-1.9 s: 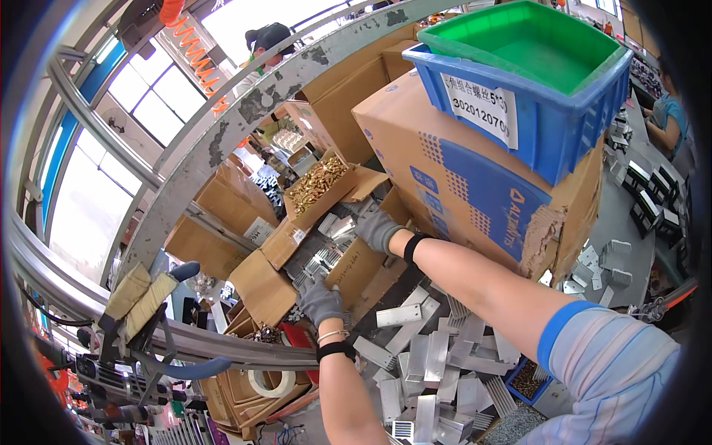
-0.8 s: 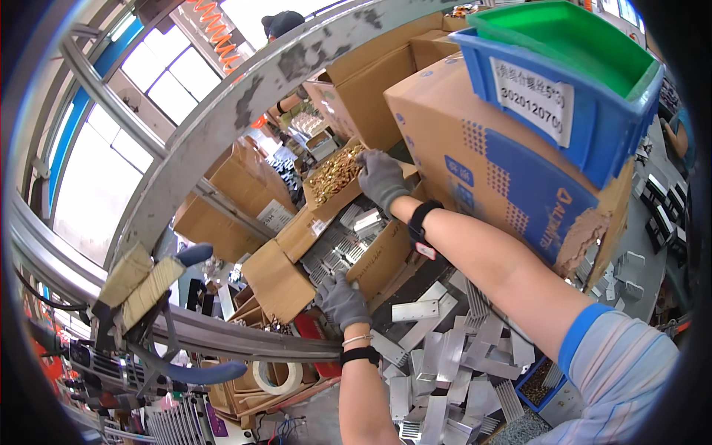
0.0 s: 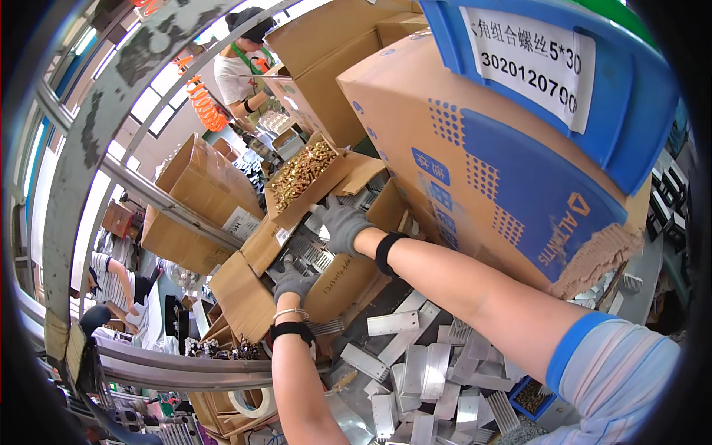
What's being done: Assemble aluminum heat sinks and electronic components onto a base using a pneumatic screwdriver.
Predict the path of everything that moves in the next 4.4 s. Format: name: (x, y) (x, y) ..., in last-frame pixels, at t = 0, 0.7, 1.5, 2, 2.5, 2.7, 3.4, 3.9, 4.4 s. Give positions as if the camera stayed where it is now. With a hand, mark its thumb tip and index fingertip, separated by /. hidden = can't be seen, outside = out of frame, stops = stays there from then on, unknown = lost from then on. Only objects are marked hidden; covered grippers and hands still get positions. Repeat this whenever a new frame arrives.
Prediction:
bunch of aluminum heat sinks: (298, 264) (287, 276) outside hidden hidden hidden hidden hidden hidden
bunch of aluminum heat sinks: hidden (312, 232) (315, 440) hidden hidden hidden hidden hidden hidden
bunch of aluminum heat sinks: hidden hidden hidden hidden hidden (311, 253) (308, 250) (313, 253) (286, 302)
left hand: (323, 277)/(284, 255) (287, 281)/(276, 267) outside (304, 374)/(284, 351) (329, 264)/(298, 243) (328, 268)/(301, 240) (332, 267)/(305, 235) (330, 271)/(299, 243) (299, 334)/(239, 300)
right hand: (328, 244)/(322, 212) (327, 249)/(316, 215) (348, 429)/(309, 409) (316, 255)/(316, 241) (332, 250)/(326, 239) (330, 242)/(327, 232) (320, 231)/(324, 225) stops

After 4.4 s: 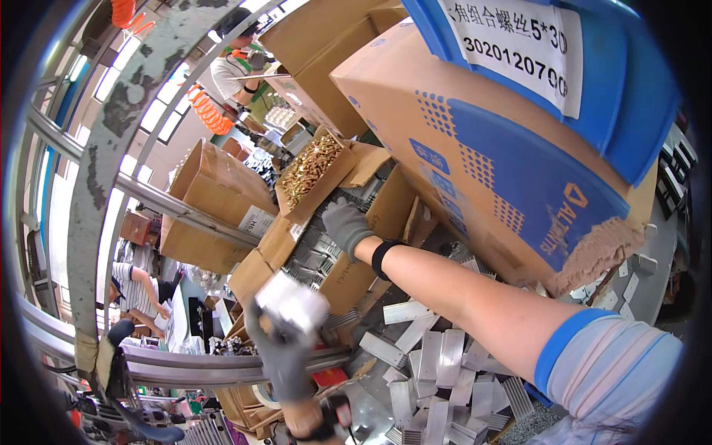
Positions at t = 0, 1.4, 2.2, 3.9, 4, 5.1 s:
bunch of aluminum heat sinks: hidden (300, 262) (286, 278) hidden hidden hidden
bunch of aluminum heat sinks: hidden hidden hidden (290, 270) (290, 269) outside
left hand: (307, 332)/(248, 305) (318, 272)/(283, 250) (307, 293)/(275, 262) (311, 284)/(304, 274) (311, 284)/(303, 272) outside/(324, 435)
right hand: (324, 226)/(327, 221) (319, 228)/(323, 224) (321, 226)/(325, 222) (385, 273)/(389, 256) (384, 275)/(389, 257) (339, 381)/(336, 376)

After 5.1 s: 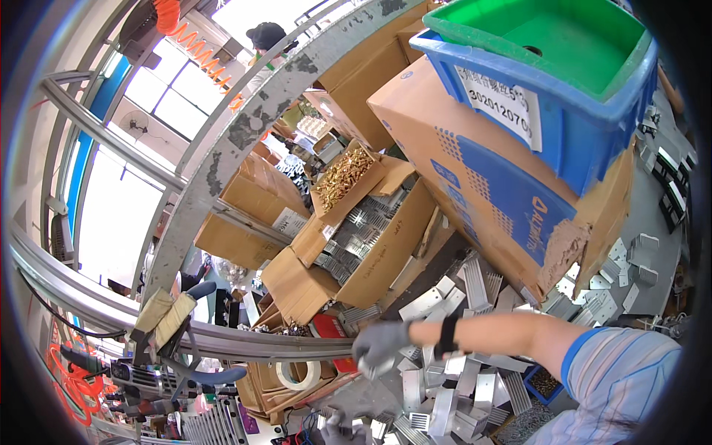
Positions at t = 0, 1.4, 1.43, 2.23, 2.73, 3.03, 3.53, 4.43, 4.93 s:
left hand: (359, 427)/(341, 415) (365, 250)/(376, 220) (366, 249)/(377, 219) (377, 238)/(380, 216) (372, 251)/(362, 225) (375, 250)/(367, 220) (361, 263)/(355, 234) (351, 341)/(335, 326) (349, 275)/(327, 244)
right hand: (363, 362)/(361, 359) (388, 230)/(385, 222) stops

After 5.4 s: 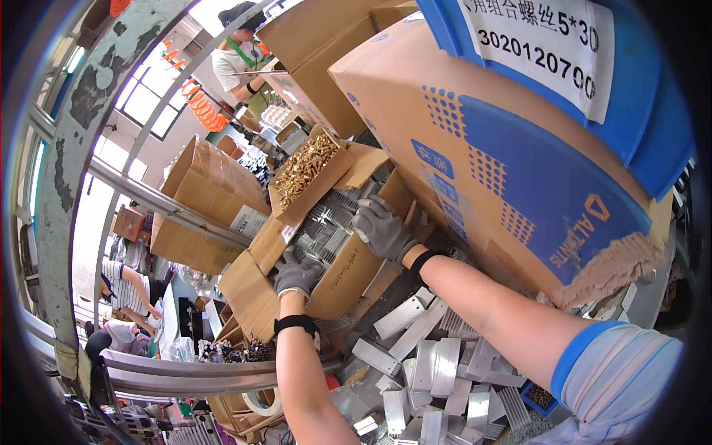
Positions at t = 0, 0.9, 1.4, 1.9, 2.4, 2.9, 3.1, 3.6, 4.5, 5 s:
bunch of aluminum heat sinks: (296, 258) (306, 246) (292, 341) hidden hidden hidden hidden hidden hidden hidden
left hand: (316, 268)/(286, 244) (313, 263)/(299, 234) (311, 363)/(283, 341) (314, 322)/(311, 311) (306, 254)/(283, 252) (301, 248)/(282, 245) (304, 255)/(284, 251) (299, 249)/(283, 247) (298, 251)/(278, 238) (299, 263)/(289, 245)

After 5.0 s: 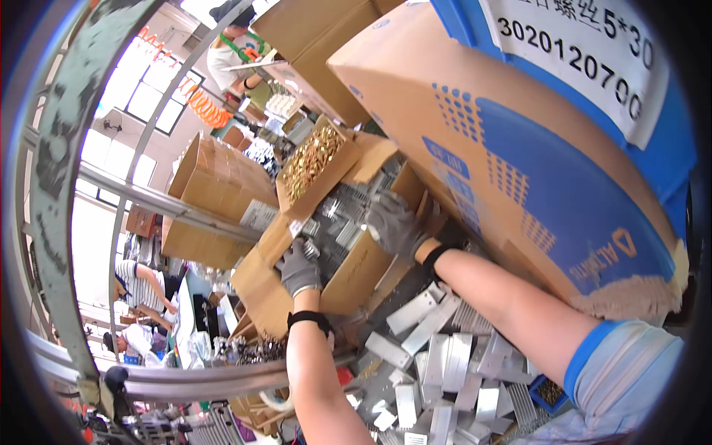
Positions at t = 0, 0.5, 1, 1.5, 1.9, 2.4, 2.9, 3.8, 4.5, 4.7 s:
bunch of aluminum heat sinks: (308, 249) (342, 428) hidden hidden hidden hidden hidden hidden hidden hidden
bunch of aluminum heat sinks: hidden hidden hidden (298, 251) (304, 373) outside hidden hidden hidden hidden
small aluminum heat sink: hidden hidden hidden hidden hidden hidden hidden (590, 418) (609, 407) (605, 413)
small aluminum heat sink: hidden hidden hidden hidden hidden hidden (631, 409) (619, 389) (617, 411) (613, 418)
long aluminum heat sink: hidden hidden hidden hidden hidden hidden hidden hidden (653, 275) (649, 323)
left hand: (308, 258)/(297, 241) (351, 439)/(331, 420) (323, 263)/(306, 264) (323, 232)/(304, 231) (325, 387)/(284, 363) outside outside (575, 423)/(569, 417) (599, 413)/(604, 398) outside/(573, 442)
right hand: (372, 228)/(372, 222) (372, 228)/(367, 220) (378, 223)/(371, 213) (381, 222)/(379, 216) (372, 223)/(365, 210) (552, 442)/(540, 429) (631, 396)/(622, 392) (608, 387)/(609, 369) (655, 282)/(658, 269) (648, 334)/(650, 335)

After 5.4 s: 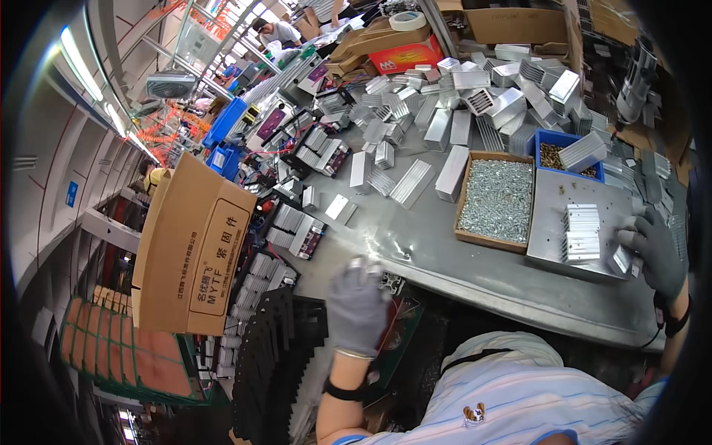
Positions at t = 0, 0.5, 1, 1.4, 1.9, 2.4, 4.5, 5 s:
pneumatic screwdriver: (636, 82) (636, 82) (636, 82) (636, 82) (636, 82) (646, 86) hidden (657, 118)
black plastic base frame: hidden (404, 235) (546, 224) (564, 234) (551, 234) stops
long aluminum heat sink: (623, 257) (583, 241) stops
left hand: (387, 290)/(382, 265) (389, 260)/(388, 250) (539, 266)/(543, 249) (566, 294)/(566, 238) (471, 219)/(468, 202) (568, 225)/(566, 208) (577, 246)/(570, 227) (584, 278)/(577, 259)
right hand: (632, 262)/(629, 240) (599, 229)/(598, 215) (614, 228)/(620, 201) (601, 199)/(597, 191) (617, 144)/(633, 125) (627, 92)/(630, 76) (659, 132)/(659, 114) (625, 129)/(630, 100)

